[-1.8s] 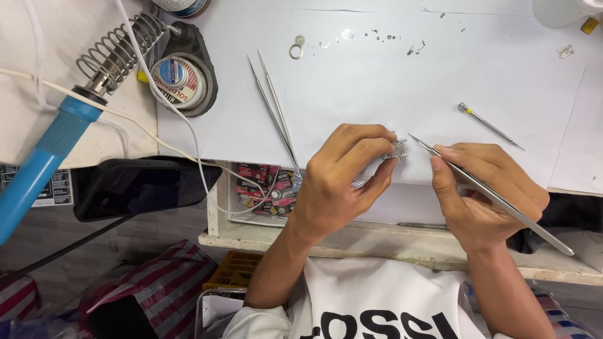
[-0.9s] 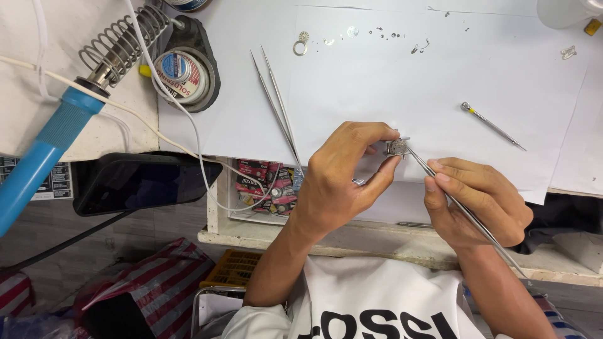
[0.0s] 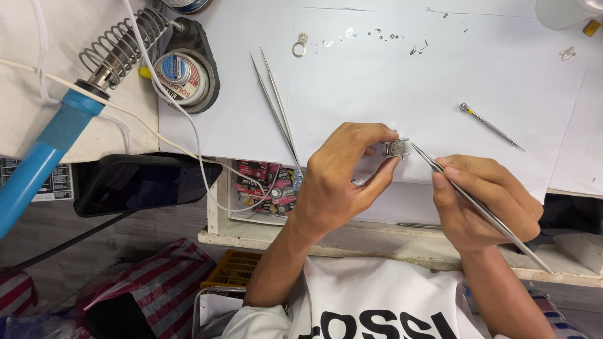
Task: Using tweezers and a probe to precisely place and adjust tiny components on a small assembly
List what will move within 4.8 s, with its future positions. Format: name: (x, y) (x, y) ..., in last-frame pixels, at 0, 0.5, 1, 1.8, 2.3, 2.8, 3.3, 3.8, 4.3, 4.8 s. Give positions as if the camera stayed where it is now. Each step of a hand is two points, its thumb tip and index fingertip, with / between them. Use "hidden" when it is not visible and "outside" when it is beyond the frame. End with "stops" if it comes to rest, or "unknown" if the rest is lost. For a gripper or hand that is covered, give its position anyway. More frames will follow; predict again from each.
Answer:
steel tweezers: (481, 208) (507, 175) (507, 158) (506, 164) (505, 166) (507, 165) (506, 162) (511, 165) (472, 214) (471, 214)
left hand: (393, 154)/(393, 137) (381, 149)/(390, 127) (379, 149)/(392, 129) (385, 150)/(393, 128) (385, 151)/(390, 129) (386, 151)/(390, 129) (386, 152)/(391, 128) (386, 152)/(393, 130) (394, 153)/(396, 149) (394, 152)/(398, 150)
right hand: (442, 171)/(451, 171) (446, 156)/(459, 159) (450, 141)/(463, 147) (438, 152)/(456, 150) (436, 148)/(453, 152) (438, 153)/(457, 151) (439, 153)/(459, 149) (448, 155)/(465, 151) (435, 183)/(453, 186) (433, 182)/(452, 185)

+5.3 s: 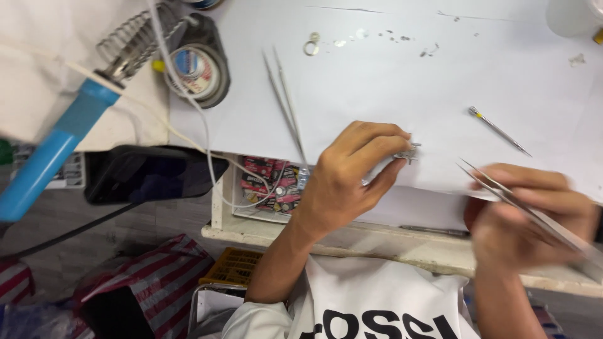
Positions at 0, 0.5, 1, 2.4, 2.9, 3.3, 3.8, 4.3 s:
steel tweezers: (529, 212) (561, 198) (582, 189) (514, 200) stops
watch movement in small metal holder: (409, 153) (437, 157) (450, 160) (402, 164) stops
left hand: (403, 155)/(408, 147) (431, 158)/(437, 152) (448, 161)/(455, 155) (398, 166)/(400, 159) stops

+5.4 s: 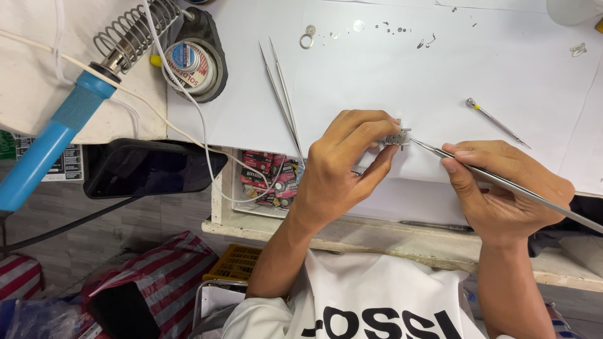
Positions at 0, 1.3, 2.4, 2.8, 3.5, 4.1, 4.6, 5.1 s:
steel tweezers: (509, 186) (493, 201) (487, 200) (487, 201) (491, 198) (492, 199) (493, 200) (488, 202)
right hand: (449, 151)/(460, 152) (453, 169)/(468, 171) (447, 169)/(461, 172) stops

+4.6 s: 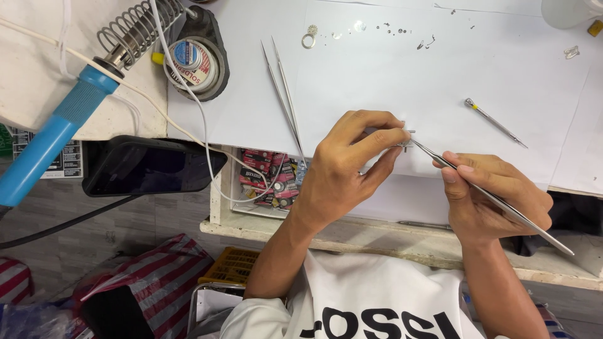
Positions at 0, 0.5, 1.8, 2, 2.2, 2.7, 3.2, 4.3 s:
steel tweezers: (493, 197) (483, 196) (488, 193) (487, 193) (485, 195) (485, 196) (489, 196) (473, 196)

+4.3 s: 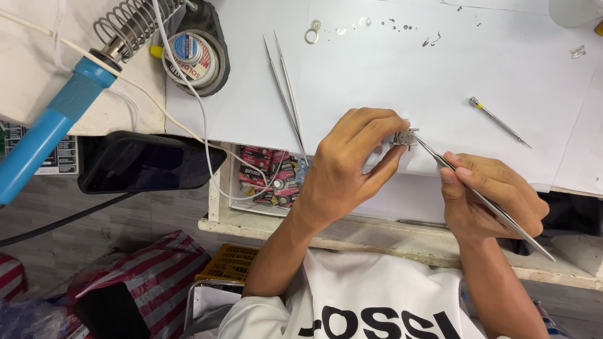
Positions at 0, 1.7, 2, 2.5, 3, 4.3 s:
steel tweezers: (484, 198) hidden (549, 114) stops
small screwdriver with yellow band: (500, 122) (500, 122) (500, 122) (509, 117) (486, 139) (474, 140)

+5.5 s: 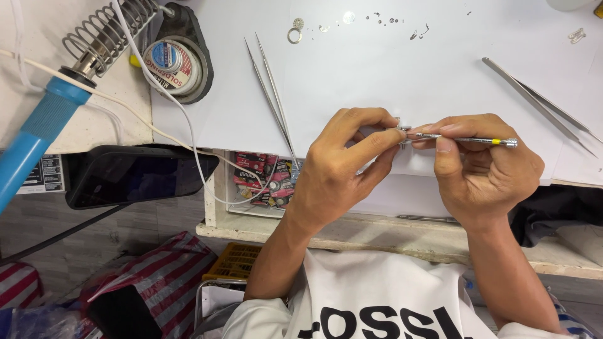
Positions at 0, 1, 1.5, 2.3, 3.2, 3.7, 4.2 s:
small screwdriver with yellow band: (463, 138) (462, 135) (470, 118) (464, 115) (443, 118) stops
right hand: (445, 131)/(447, 134) (445, 128)/(440, 132) (448, 113)/(446, 121) (438, 120)/(521, 101) (423, 125)/(483, 103) (423, 124)/(485, 101) (424, 124)/(487, 99)

